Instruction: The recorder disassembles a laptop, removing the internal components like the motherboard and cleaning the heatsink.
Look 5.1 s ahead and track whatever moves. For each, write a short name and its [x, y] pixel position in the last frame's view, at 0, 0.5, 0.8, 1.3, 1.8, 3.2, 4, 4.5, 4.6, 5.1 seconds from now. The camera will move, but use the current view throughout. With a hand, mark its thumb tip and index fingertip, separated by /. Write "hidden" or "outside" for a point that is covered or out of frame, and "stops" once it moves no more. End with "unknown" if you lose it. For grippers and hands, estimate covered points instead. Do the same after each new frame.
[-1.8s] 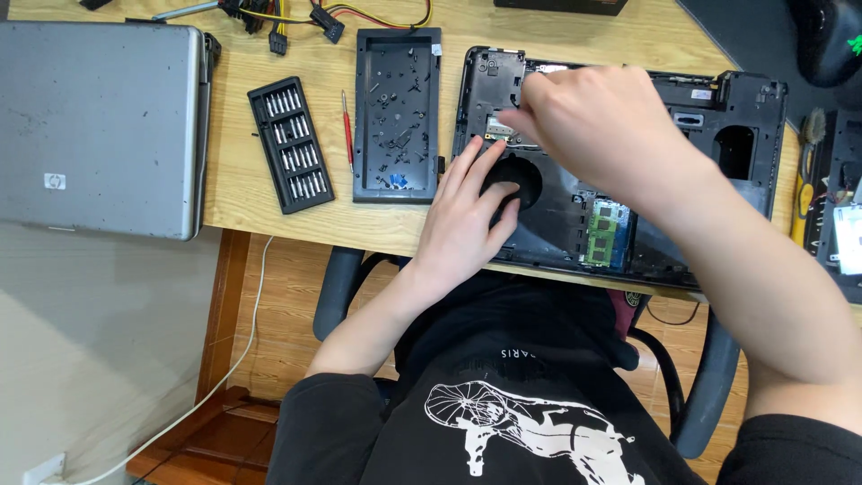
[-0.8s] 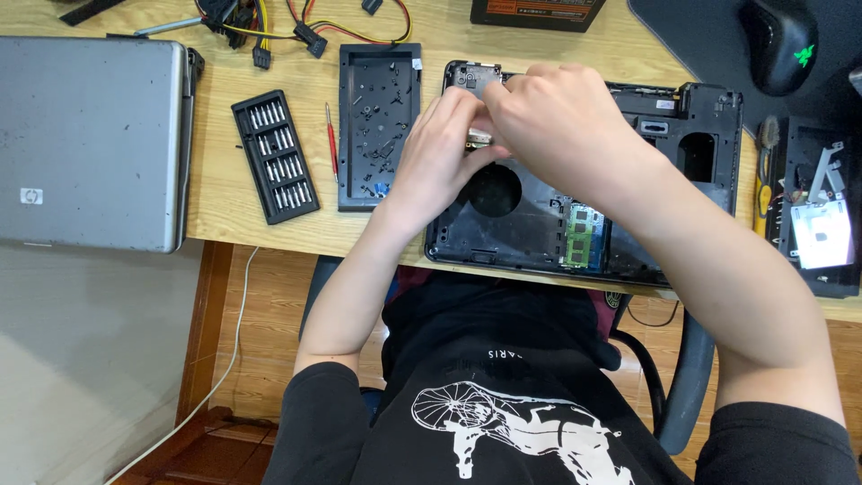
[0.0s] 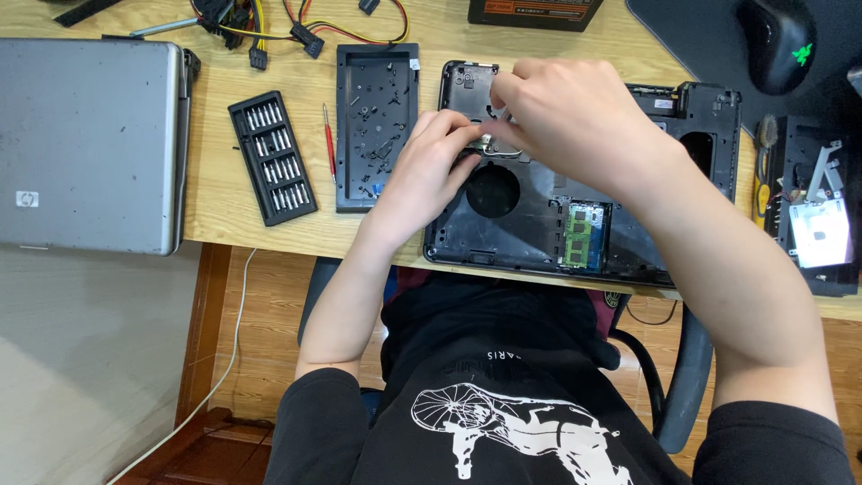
silver precision screwdriver: hidden [509, 118] [518, 117] [513, 119] [508, 114] [519, 159] [514, 148] [534, 132] [533, 133] [527, 154]
left hand: [479, 161]/[482, 131] [485, 159]/[481, 139] [473, 146]/[476, 136] [475, 150]/[480, 138] [488, 148]/[482, 136] [463, 143]/[466, 130] [471, 151]/[470, 143] [481, 153]/[482, 138] stops
right hand: [494, 130]/[507, 103] [509, 105]/[528, 95] [522, 107]/[534, 96] [515, 117]/[525, 105] [518, 106]/[525, 88] [525, 165]/[526, 146] [510, 162]/[512, 140] [505, 147]/[502, 136] [504, 148]/[501, 137] [503, 158]/[503, 142]

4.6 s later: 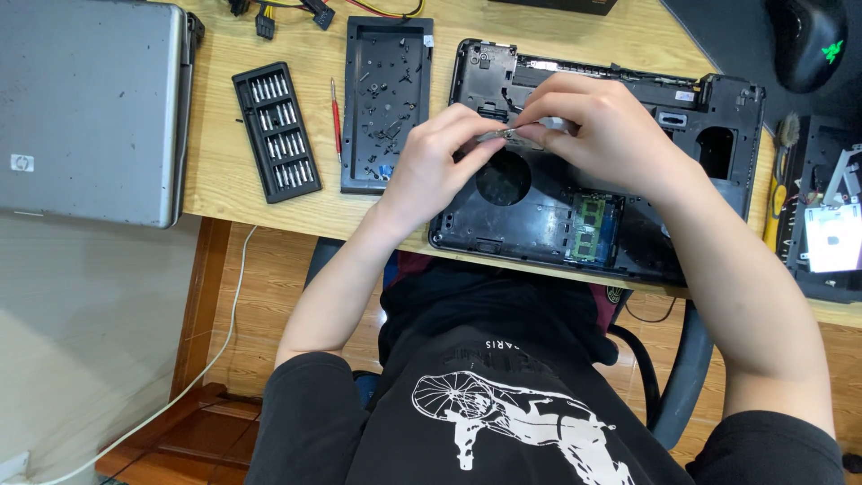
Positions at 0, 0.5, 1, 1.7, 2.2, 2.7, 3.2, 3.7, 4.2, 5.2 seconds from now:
silver precision screwdriver: [555, 124] [546, 146] [536, 152] [581, 123] [585, 144] [590, 179] [671, 281] [655, 315] [708, 319] outside
small wireless card: [496, 135] [503, 136] [501, 138] [478, 132] [494, 129] [517, 168] [593, 244] [591, 277] [642, 275] [842, 216]
left hand: [501, 143]/[501, 127] [497, 147]/[500, 126] [489, 146]/[494, 129] [479, 141]/[481, 120] [492, 140]/[492, 121] [509, 169]/[525, 136] [572, 241]/[581, 234] [589, 271]/[592, 267] [594, 282]/[598, 274] [583, 246]/[596, 229]
right hand: [524, 138]/[521, 127] [521, 149]/[522, 132] [530, 154]/[517, 130] [561, 139]/[568, 122] [550, 153]/[556, 106] [539, 189]/[543, 155] [602, 259]/[610, 252] [602, 290]/[604, 279] [644, 284]/[649, 275] outside

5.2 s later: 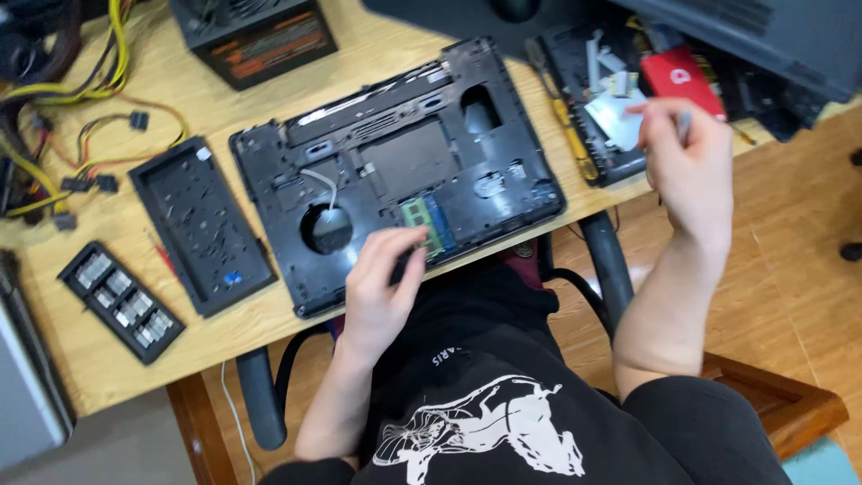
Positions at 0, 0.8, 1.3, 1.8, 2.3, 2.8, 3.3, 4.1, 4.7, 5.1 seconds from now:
silver precision screwdriver: [683, 128] [487, 180] [473, 184] [494, 222] [499, 235] [511, 205] [640, 139] [626, 97] stops
black Dell laptop: [396, 175] [396, 175] [396, 175] [396, 175] [396, 175] [396, 175] [396, 175] [395, 183] [407, 195] [435, 157]
left hand: [422, 251]/[419, 233] [424, 288]/[409, 243] [423, 282]/[405, 246] [427, 288]/[403, 241] [427, 288]/[405, 241] [441, 266]/[411, 205] [451, 280]/[437, 239] [438, 276]/[430, 236] [413, 281]/[422, 236] [422, 284]/[370, 231]
right hand: [656, 108]/[639, 103] [458, 195]/[470, 187] [439, 192]/[436, 199] [458, 223]/[454, 239] [463, 239]/[466, 253] [488, 194]/[482, 220] [619, 120]/[614, 160] [540, 173]/[547, 162] [589, 222]/[573, 183] [597, 265]/[629, 168]

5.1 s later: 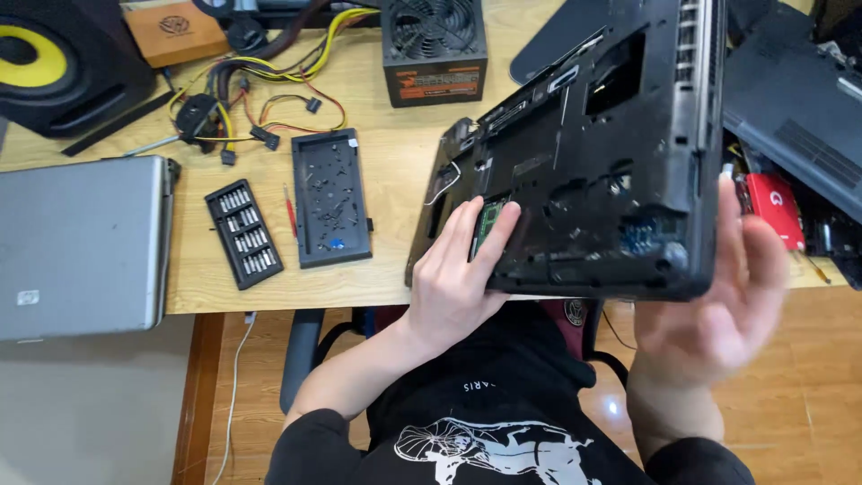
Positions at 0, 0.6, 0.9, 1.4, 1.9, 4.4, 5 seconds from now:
black Dell laptop: [579, 168] [478, 124] [480, 166] [521, 221] [509, 204] [507, 212] [507, 212]
left hand: [520, 274]/[512, 206] [458, 244]/[446, 219] [420, 243]/[408, 208] [483, 304]/[509, 298] [486, 290]/[516, 297] [512, 304]/[511, 273] [434, 199]/[450, 181]
right hand: [700, 287]/[750, 215] [560, 191]/[572, 154] [662, 162]/[654, 137] [627, 128]/[617, 127] [590, 138]/[607, 113] [595, 131]/[596, 124] [541, 269]/[541, 253]

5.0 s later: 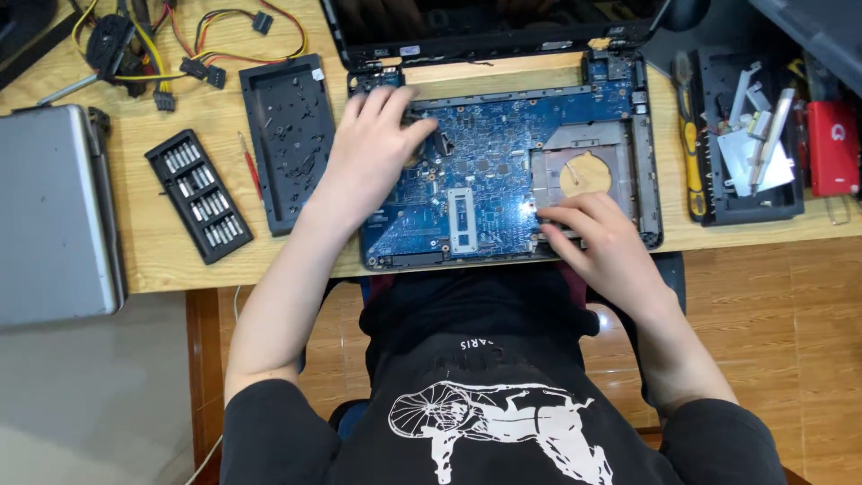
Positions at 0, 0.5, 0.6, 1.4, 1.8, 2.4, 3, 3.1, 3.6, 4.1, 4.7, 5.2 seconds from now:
left hand: [414, 146]/[435, 122] [384, 88]/[372, 80] [383, 96]/[369, 85] [378, 101]/[383, 92] [382, 104]/[383, 94] [402, 121]/[396, 91] [394, 112]/[383, 101] [394, 113]/[382, 102] [400, 114]/[393, 90] [394, 112]/[391, 101] [399, 95]/[386, 101] [395, 99]/[386, 103]
right hand: [543, 235]/[543, 215] [546, 232]/[544, 216] [546, 232]/[543, 217] [498, 236]/[490, 198] [499, 235]/[489, 200] [503, 237]/[492, 203] [505, 236]/[495, 202] [506, 237]/[496, 202] [473, 162]/[474, 148] [409, 104]/[412, 94] [407, 80]/[408, 77] [413, 78]/[417, 76]

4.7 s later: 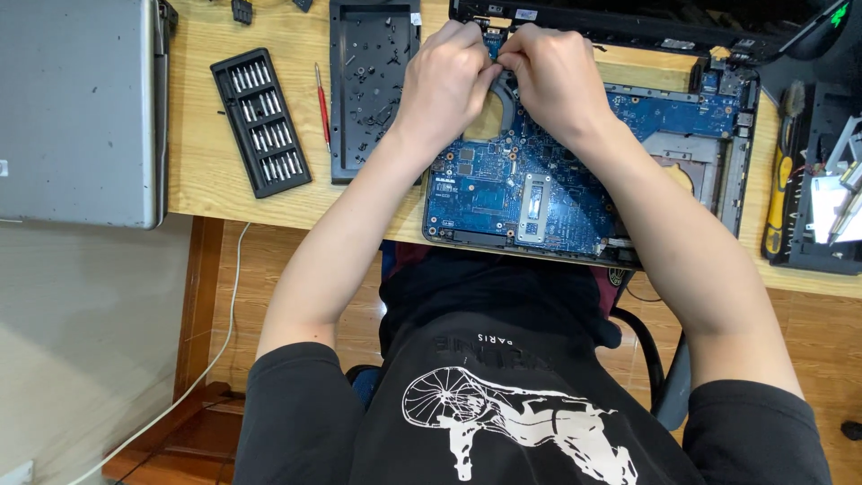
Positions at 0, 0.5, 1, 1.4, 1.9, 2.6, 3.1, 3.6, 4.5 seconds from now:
left hand: [496, 69]/[480, 73] [492, 72]/[481, 75] [488, 71]/[489, 66] [497, 97]/[518, 81] [562, 136]/[575, 112] [653, 293]/[712, 254] [657, 283]/[716, 254] [664, 296]/[703, 250] [671, 282]/[697, 255]
right hand: [506, 55]/[508, 51] [512, 54]/[516, 53] [521, 66]/[523, 60] [672, 82]/[673, 89] [800, 186]/[787, 183] [709, 149]/[733, 108] [715, 153]/[740, 107] [722, 144]/[740, 99] [730, 147]/[748, 101]

